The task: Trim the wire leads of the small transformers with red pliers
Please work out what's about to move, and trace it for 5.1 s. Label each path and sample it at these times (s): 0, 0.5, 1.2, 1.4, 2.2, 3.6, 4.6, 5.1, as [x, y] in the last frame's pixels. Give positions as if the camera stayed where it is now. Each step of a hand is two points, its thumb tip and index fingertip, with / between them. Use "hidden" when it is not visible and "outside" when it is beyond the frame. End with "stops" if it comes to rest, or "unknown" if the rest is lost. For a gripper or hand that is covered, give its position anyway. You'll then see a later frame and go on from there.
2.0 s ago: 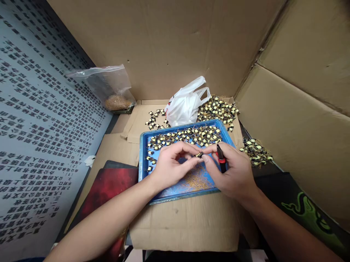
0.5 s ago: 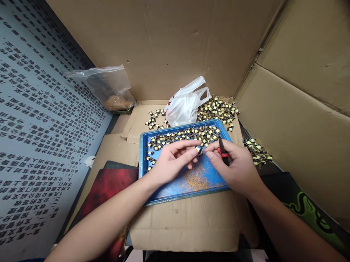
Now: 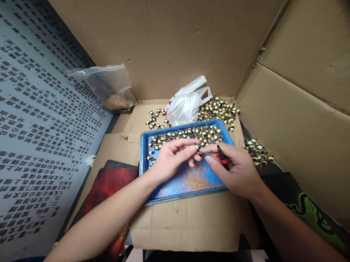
red-handled pliers: [222, 157] [219, 164] [211, 152] [211, 153] [210, 154] [206, 147] [208, 148] [207, 150]
small yellow-and-black transformer: [197, 147] [196, 146] [194, 142] [195, 143] [195, 144] [191, 142] [187, 138] [190, 142]
left hand: [197, 150]/[202, 144] [196, 148]/[201, 143] [193, 145]/[197, 136] [193, 145]/[198, 137] [195, 144]/[197, 139] [193, 142]/[194, 140] [188, 140]/[189, 139] [192, 143]/[192, 141]
right hand: [209, 156]/[201, 155] [212, 161]/[201, 157] [204, 154]/[200, 146] [204, 154]/[198, 144] [205, 153]/[202, 141] [204, 150]/[200, 138] [204, 150]/[198, 136] [202, 152]/[197, 137]

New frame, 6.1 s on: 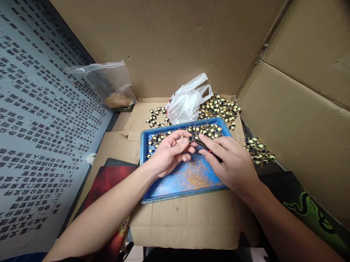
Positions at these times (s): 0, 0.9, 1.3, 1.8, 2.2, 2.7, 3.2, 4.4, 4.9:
red-handled pliers: [208, 149] [213, 148] [221, 150] [221, 152] [221, 154] [222, 155] [216, 150] [208, 148] [207, 151]
small yellow-and-black transformer: [190, 139] [192, 140] [198, 147] [199, 149] [200, 150] [202, 152] [199, 148] [191, 139] [193, 143]
left hand: [191, 141]/[191, 136] [191, 143]/[195, 135] [199, 149]/[202, 144] [200, 150]/[201, 146] [201, 151]/[201, 147] [203, 156]/[204, 152] [200, 150]/[204, 144] [193, 143]/[197, 135] [195, 147]/[199, 138]
right hand: [203, 151]/[199, 136] [205, 149]/[202, 135] [207, 149]/[203, 148] [205, 151]/[204, 153] [206, 151]/[205, 154] [208, 154]/[209, 159] [208, 153]/[209, 149] [209, 151]/[203, 139] [207, 152]/[201, 142]

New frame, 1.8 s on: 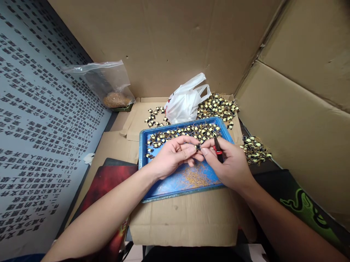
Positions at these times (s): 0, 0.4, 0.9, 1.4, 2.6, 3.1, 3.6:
red-handled pliers: [219, 151] [220, 152] [220, 154] [214, 148] [206, 147] [206, 149] [209, 148]
small yellow-and-black transformer: [198, 148] [198, 149] [201, 151] [197, 146] [190, 138] [192, 142] [186, 136]
left hand: [199, 149]/[199, 145] [199, 150]/[200, 146] [202, 154]/[202, 151] [198, 149]/[202, 143] [192, 142]/[195, 134] [194, 146]/[197, 137] [189, 140]/[191, 132]
right hand: [204, 150]/[203, 151] [204, 150]/[204, 153] [206, 153]/[208, 157] [207, 152]/[207, 147] [208, 149]/[202, 138] stops

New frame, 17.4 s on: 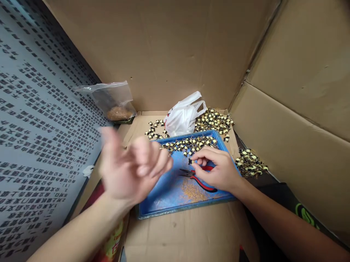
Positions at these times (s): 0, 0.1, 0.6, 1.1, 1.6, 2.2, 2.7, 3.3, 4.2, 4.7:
small yellow-and-black transformer: [190, 161] [189, 162] [190, 159] [187, 147] [182, 150] [184, 151] [186, 153] stops
left hand: [147, 129]/[156, 160] [171, 139]/[172, 156] [193, 162]/[192, 159] [186, 151]/[187, 152] [179, 156]/[183, 155] [179, 157]/[184, 157] [180, 158]/[186, 158] [179, 150]/[186, 153] [186, 154]/[187, 162] [187, 154]/[186, 161]
right hand: [195, 163]/[193, 164] [195, 163]/[192, 164] [195, 163]/[190, 154] [190, 150]/[187, 141] [185, 152]/[183, 149] [187, 158]/[182, 148] [187, 153]/[187, 157] [187, 153]/[192, 161] [187, 154]/[188, 155] [188, 154]/[190, 158]

